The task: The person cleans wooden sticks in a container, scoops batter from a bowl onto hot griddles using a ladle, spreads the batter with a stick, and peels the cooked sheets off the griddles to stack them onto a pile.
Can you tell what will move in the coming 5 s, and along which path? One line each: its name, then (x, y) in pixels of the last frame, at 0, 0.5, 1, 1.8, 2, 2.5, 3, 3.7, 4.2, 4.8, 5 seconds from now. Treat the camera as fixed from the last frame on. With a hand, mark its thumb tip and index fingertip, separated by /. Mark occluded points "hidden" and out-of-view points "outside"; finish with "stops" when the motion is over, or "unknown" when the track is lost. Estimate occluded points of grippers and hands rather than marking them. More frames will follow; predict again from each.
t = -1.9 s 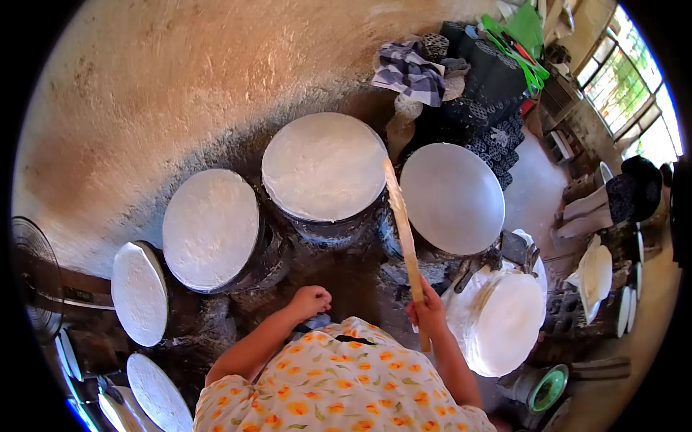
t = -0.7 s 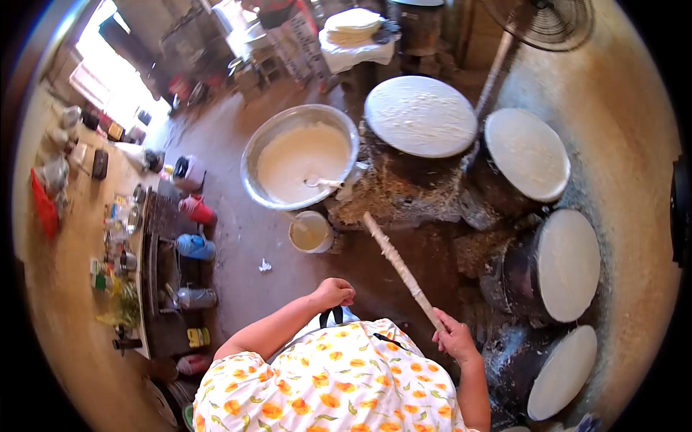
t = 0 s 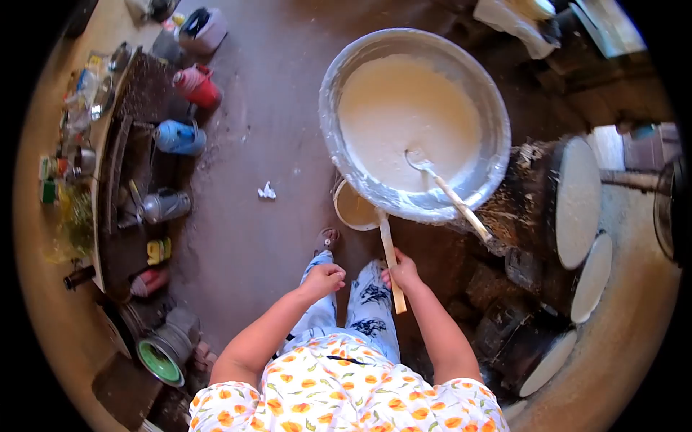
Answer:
long flat wooden spreading stick: (389, 257) (363, 237) (368, 250) (351, 239) (353, 235) (345, 228) (339, 225) (344, 224) (334, 237) (342, 219) (342, 218)
yellow slotted plastic scraper: hidden hidden hidden (371, 231) (361, 220) (353, 223) (349, 217) (362, 196) (359, 194) (353, 206) (357, 200)
left hand: (343, 274)/(346, 276) (368, 246)/(373, 249) (373, 260)/(373, 254) (352, 236)/(358, 236) (353, 233)/(359, 231) (348, 236)/(352, 238) (341, 236)/(342, 237) (344, 238)/(348, 238) (323, 256)/(331, 262) (344, 234)/(347, 236) (343, 233)/(345, 235)
right hand: (393, 270)/(394, 248) (376, 238)/(370, 226) (364, 224)/(363, 225) (388, 221)/(384, 206) (368, 235)/(358, 218) (367, 227)/(348, 216) (359, 221)/(342, 210) (368, 201)/(357, 192) (369, 198)/(357, 190) (371, 213)/(355, 202) (370, 201)/(358, 188)

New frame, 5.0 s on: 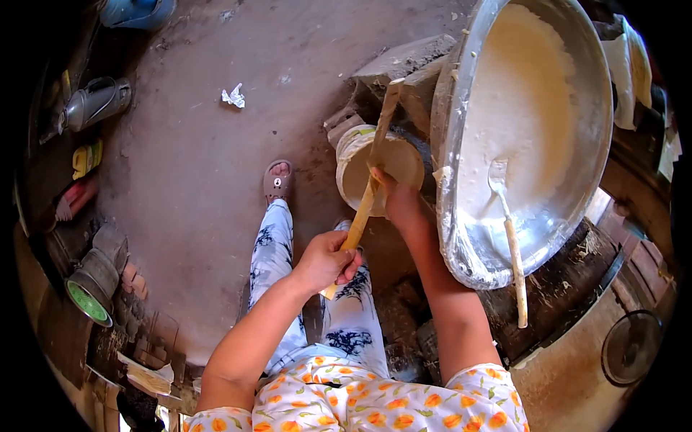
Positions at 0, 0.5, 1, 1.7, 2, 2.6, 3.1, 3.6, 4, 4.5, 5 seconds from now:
long flat wooden spreading stick: (359, 224) (346, 235) (325, 276) (302, 311) (274, 327) outside (560, 410) (537, 388) (546, 365) (529, 363) (536, 366)
metal ladle with wooden handle: (510, 232) (510, 232) (510, 232) (510, 232) (510, 232) (510, 232) (510, 232) (510, 232) (514, 203) (537, 218) (627, 368)
yellow slotted plastic scraper: (375, 175) (370, 166) (373, 171) (410, 215) hidden hidden hidden hidden hidden hidden hidden
left hand: (355, 251)/(358, 257) (335, 269)/(339, 275) (297, 329)/(303, 332) (260, 380)/(282, 371) (235, 394)/(270, 393) outside outside/(479, 424) (511, 316)/(485, 309) (516, 203)/(518, 202) (538, 216)/(538, 223) (619, 393)/(611, 378)
right hand: (394, 185)/(385, 160) (370, 174)/(369, 161) (373, 180)/(369, 161) (422, 211)/(434, 182) (423, 241)/(428, 219) outside/(363, 428) outside (456, 424)/(473, 415) (463, 418)/(478, 406) (455, 418)/(466, 406) (467, 407)/(484, 398)

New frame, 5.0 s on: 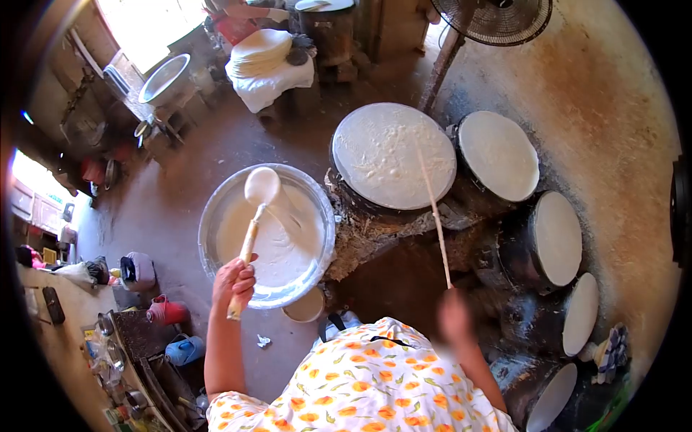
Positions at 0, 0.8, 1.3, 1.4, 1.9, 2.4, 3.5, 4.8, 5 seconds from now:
long flat wooden spreading stick: (437, 219) (382, 203) (392, 231) (394, 226) (512, 268) (583, 370) (528, 426) (563, 394) (542, 419)
metal ladle with wooden handle: (250, 240) (210, 281) (241, 269) (260, 260) (515, 237) (611, 351) (590, 403) (593, 373) (593, 371)
left hand: (240, 260)/(254, 257) (201, 314)/(218, 299) (239, 289)/(246, 286) (258, 274)/(265, 273) (486, 254)/(487, 259) (600, 356)/(598, 357) (591, 390)/(595, 395) (591, 367)/(588, 371) (592, 364)/(589, 369)
right hand: (448, 310)/(447, 288) (425, 264)/(411, 241) (440, 297)/(427, 277) (443, 300)/(433, 277) (489, 348)/(506, 329) (537, 403)/(555, 396) (502, 418)/(512, 424) (544, 399)/(553, 399) (530, 414)/(538, 416)

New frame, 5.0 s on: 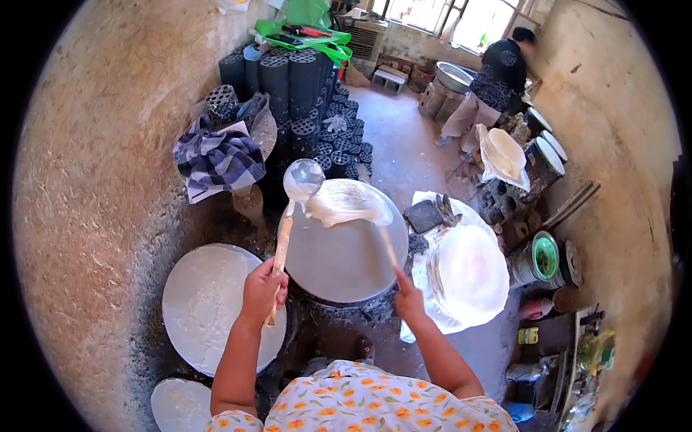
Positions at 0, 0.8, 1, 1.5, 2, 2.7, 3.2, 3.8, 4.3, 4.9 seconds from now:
long flat wooden spreading stick: (389, 251) (349, 248) (367, 239) (351, 238) (354, 262) (359, 270) (380, 269) (350, 304) (336, 309) (377, 300)
metal ladle with wooden handle: (283, 238) (275, 243) (278, 247) (289, 260) (284, 289) (299, 311) (305, 325) (296, 334) (268, 352) (281, 337)
left hand: (279, 271)/(286, 260) (276, 285)/(282, 271) (280, 289)/(285, 275) (297, 302)/(296, 285) (298, 330)/(298, 316) (314, 347)/(315, 334) (323, 359)/(320, 345) (303, 367)/(305, 352) (274, 385)/(281, 376) (283, 372)/(291, 366)
right hand: (398, 294)/(392, 269) (395, 293)/(377, 272) (409, 288)/(395, 269) (402, 274)/(383, 258) (420, 279)/(402, 271) (428, 270)/(407, 267) (446, 274)/(426, 268) (404, 340)/(395, 333) (382, 359)/(366, 341) (407, 357)/(402, 341)

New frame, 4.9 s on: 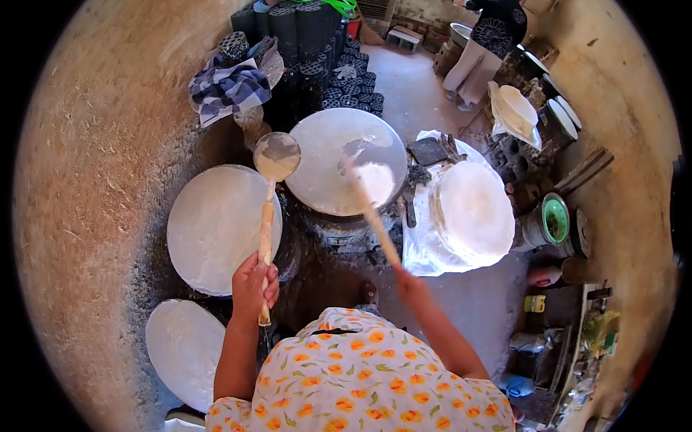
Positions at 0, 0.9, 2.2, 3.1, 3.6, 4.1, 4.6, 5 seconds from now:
long flat wooden spreading stick: (372, 216) (394, 151) (411, 172) (389, 140) (416, 196) (354, 183) (352, 210) (343, 234)
metal ladle with wooden handle: (266, 225) (329, 187) (367, 180) (345, 183) (338, 169) (343, 195) (298, 229) (267, 223)
left hand: (264, 264)/(273, 258) (294, 250)/(300, 249) (321, 249)/(324, 239) (314, 238)/(319, 241) (310, 209)/(313, 213) (301, 255)/(312, 248) (279, 278)/(291, 266) (250, 278)/(264, 262)
right hand: (402, 282)/(397, 263) (424, 202)/(416, 185) (428, 209)/(418, 186) (418, 191)/(410, 171) (438, 228)/(428, 206) (415, 254)/(401, 227) (419, 274)/(402, 255) (408, 282)/(391, 264)

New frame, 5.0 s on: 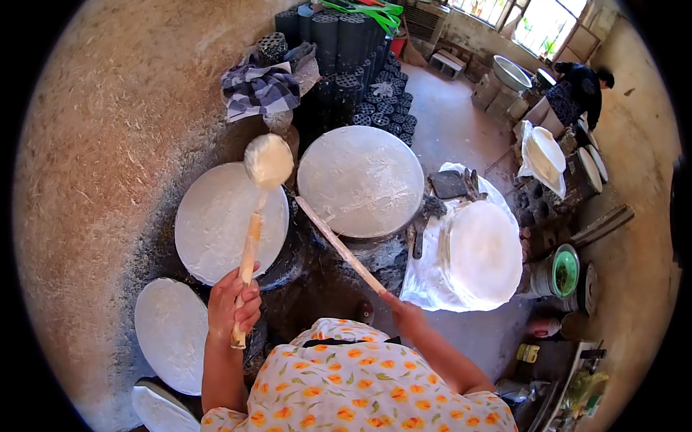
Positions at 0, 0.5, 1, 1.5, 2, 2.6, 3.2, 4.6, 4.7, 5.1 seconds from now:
long flat wooden spreading stick: (345, 253) (354, 266) (295, 233) (218, 293) (198, 407) (234, 417) (226, 398) (538, 294) (543, 305) (532, 300)
metal ladle with wooden handle: (252, 240) (209, 254) (129, 373) hidden outside outside outside hidden hidden hidden
thin round cooked sheet: (165, 409) (165, 409) (165, 409) (165, 409) (165, 409) (165, 409) (161, 430) (492, 269) (491, 256) (474, 253)
left hand: (239, 280)/(256, 268) (206, 284)/(222, 274) (160, 407)/(160, 385) unknown
right hand: (400, 313)/(386, 293) (406, 328)/(395, 311) (340, 258)/(318, 242) (288, 299)/(256, 299) (244, 409)/(217, 399) (282, 406)/(256, 405) (296, 396)/(268, 391) (520, 342)/(530, 324) (523, 350)/(533, 333) (513, 353)/(521, 336)

